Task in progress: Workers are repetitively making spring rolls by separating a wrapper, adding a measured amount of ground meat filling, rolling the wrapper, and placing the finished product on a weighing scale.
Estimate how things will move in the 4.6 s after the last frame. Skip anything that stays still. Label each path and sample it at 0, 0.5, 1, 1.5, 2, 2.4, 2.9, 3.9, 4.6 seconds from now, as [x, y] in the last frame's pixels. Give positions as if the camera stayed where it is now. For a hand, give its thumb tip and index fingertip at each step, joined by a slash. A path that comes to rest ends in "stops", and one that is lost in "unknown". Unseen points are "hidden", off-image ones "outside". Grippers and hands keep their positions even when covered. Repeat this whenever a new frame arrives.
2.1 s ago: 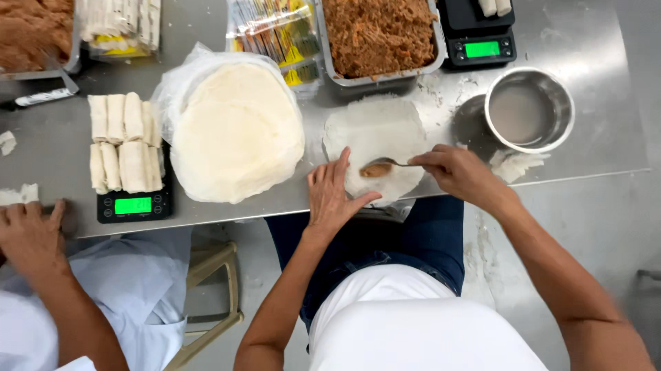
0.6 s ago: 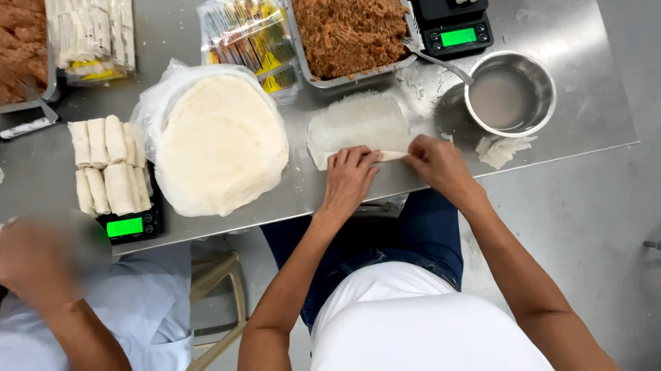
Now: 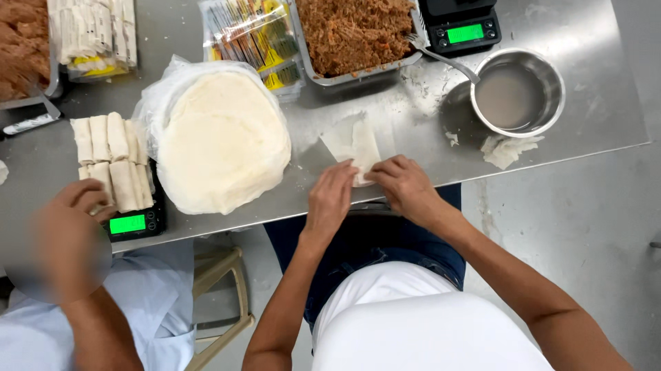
spring roll wrapper: [356, 150] [359, 155] [355, 156] [357, 155] [356, 150] [357, 152] [352, 139] [367, 140] outside
left hand: [348, 176]/[355, 167] [382, 187]/[370, 170] [383, 192]/[369, 175] [359, 187]/[359, 166] [362, 165]/[359, 163] [356, 154]/[354, 152] [348, 145]/[347, 141] [366, 151]/[372, 131] [208, 133]/[204, 134]
right hand: [386, 181]/[369, 177] [513, 94]/[495, 85] [376, 120]/[345, 124] [374, 143]/[367, 135] [368, 172]/[363, 158] [366, 151]/[361, 148] [361, 142]/[357, 135] [370, 153]/[366, 137] outside

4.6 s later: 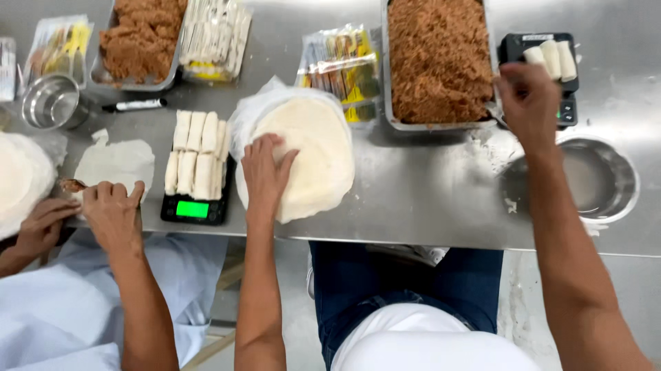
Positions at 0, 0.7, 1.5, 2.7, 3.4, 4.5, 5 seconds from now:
metal fork: [499, 116] [499, 116] [499, 116] [499, 116] [499, 116] [471, 142] [523, 142]
spring roll wrapper: [535, 58] [549, 87] stops
spring roll wrapper: [299, 155] [392, 214] [435, 175] [414, 195] [419, 184] [415, 198] [415, 201]
left hand: [288, 151]/[284, 151] [354, 212]/[357, 176] [389, 208]/[386, 185] [349, 187]/[358, 175] [405, 225]/[409, 207] [415, 228]/[393, 186] [407, 239]/[394, 208]
right hand: [499, 75]/[505, 65] [420, 199]/[416, 190] [418, 199]/[418, 194] [474, 172]/[474, 179] [485, 168]/[461, 174] [482, 151]/[472, 150] [521, 152]/[514, 144]

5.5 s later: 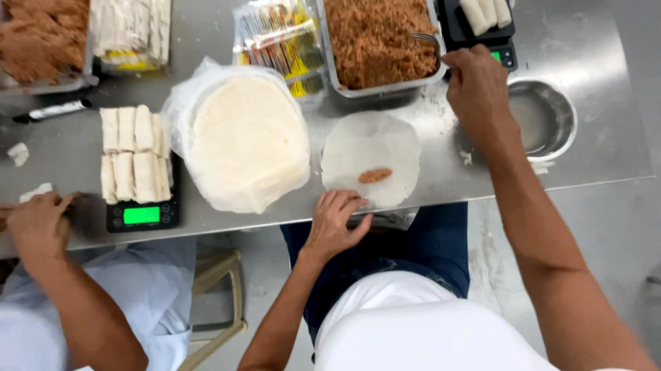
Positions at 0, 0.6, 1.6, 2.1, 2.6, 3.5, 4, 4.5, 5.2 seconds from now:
metal fork: [442, 50] [447, 82] stops
spring roll wrapper: [371, 162] [372, 143] [369, 157] [384, 161] [384, 166] [384, 158] [379, 153] [372, 149] [374, 141]
left hand: [368, 210]/[364, 200] [373, 180]/[367, 153] [359, 179]/[366, 173] [374, 185]/[382, 177] [398, 199]/[386, 174] [373, 180]/[378, 170] [377, 163]/[372, 162] [368, 155]/[368, 147] [371, 158]/[373, 125]
right hand: [450, 69]/[437, 57] [377, 176]/[375, 169] [390, 185]/[375, 180] [401, 193]/[382, 185] [492, 111]/[478, 109] [391, 185]/[388, 165] [386, 168]/[382, 159] [380, 152]/[377, 144] [377, 139]/[372, 136]

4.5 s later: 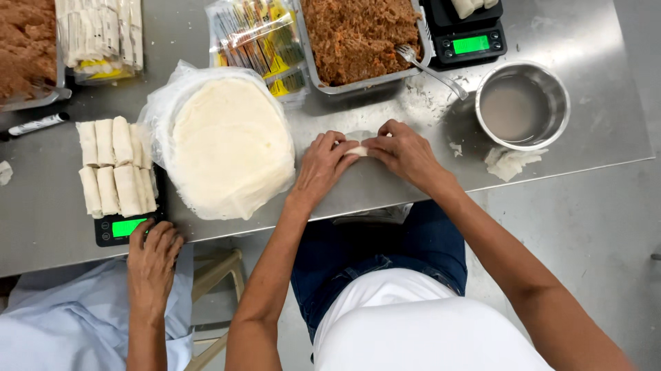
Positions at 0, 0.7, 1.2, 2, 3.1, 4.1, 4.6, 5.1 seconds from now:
metal fork: [434, 72] [434, 72] [434, 72] [434, 72] [416, 52] [410, 148] [429, 70] [429, 70]
spring roll wrapper: [357, 149] [359, 140] [403, 109] [453, 10] stops
spring roll wrapper: hidden hidden hidden [315, 166] [359, 156] [359, 155] [361, 142] [356, 136]
left hand: [356, 153]/[356, 144] [360, 156]/[359, 122] [376, 148]/[378, 127] [302, 175]/[304, 157] [367, 189]/[343, 156] [366, 212]/[342, 172] [352, 148]/[351, 147] [373, 171]/[372, 162]
right hand: [368, 150]/[364, 141] [364, 135]/[360, 132] [400, 121]/[396, 113] [333, 190]/[315, 110] [453, 46]/[419, 43] [440, 150]/[425, 147] [369, 144]/[360, 145] [386, 164]/[396, 158]

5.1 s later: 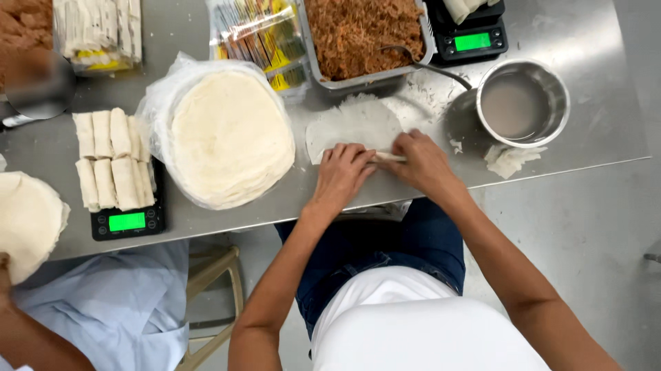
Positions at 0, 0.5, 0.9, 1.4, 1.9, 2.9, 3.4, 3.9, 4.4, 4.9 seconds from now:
spring roll wrapper: [356, 132] [346, 135] [363, 149] [361, 151] [361, 155] [357, 146] [353, 137] [354, 141] outside outside
left hand: [373, 166]/[373, 157] [322, 172]/[324, 163] [371, 175]/[370, 154] [384, 188]/[367, 161] [366, 193]/[356, 152] [356, 154]/[352, 147] [347, 133]/[346, 131] [355, 154]/[355, 113] [472, 28]/outside [470, 16]/outside
right hand: [386, 160]/[395, 154] [376, 162]/[363, 156] [442, 158]/[428, 153] [398, 119]/[364, 121] [386, 133]/[361, 128] [365, 154]/[363, 142] [358, 136]/[356, 132] [359, 137]/[353, 135] outside outside

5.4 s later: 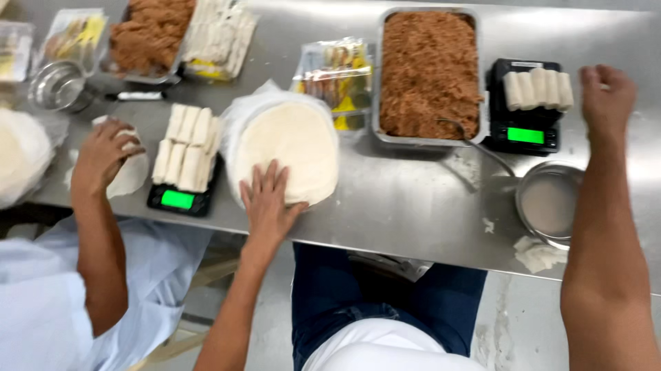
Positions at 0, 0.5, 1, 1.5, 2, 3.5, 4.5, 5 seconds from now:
bunch of round wrappers: [288, 154] [289, 158] [286, 157] [287, 173] [289, 177] [406, 212] [386, 283] [403, 232]
left hand: [306, 201]/[283, 161] [263, 184]/[247, 167] [283, 205]/[221, 178] [272, 203]/[200, 183] [269, 213]/[214, 181] [372, 207]/[369, 197] [383, 264]/[388, 246] [352, 205]/[368, 187]
right hand: [577, 70]/[593, 70] [305, 197]/[293, 180] [294, 182]/[294, 182] [283, 176]/[281, 180] [293, 200]/[288, 184] [462, 188]/[448, 189] [447, 210]/[431, 222] [363, 252]/[370, 222]

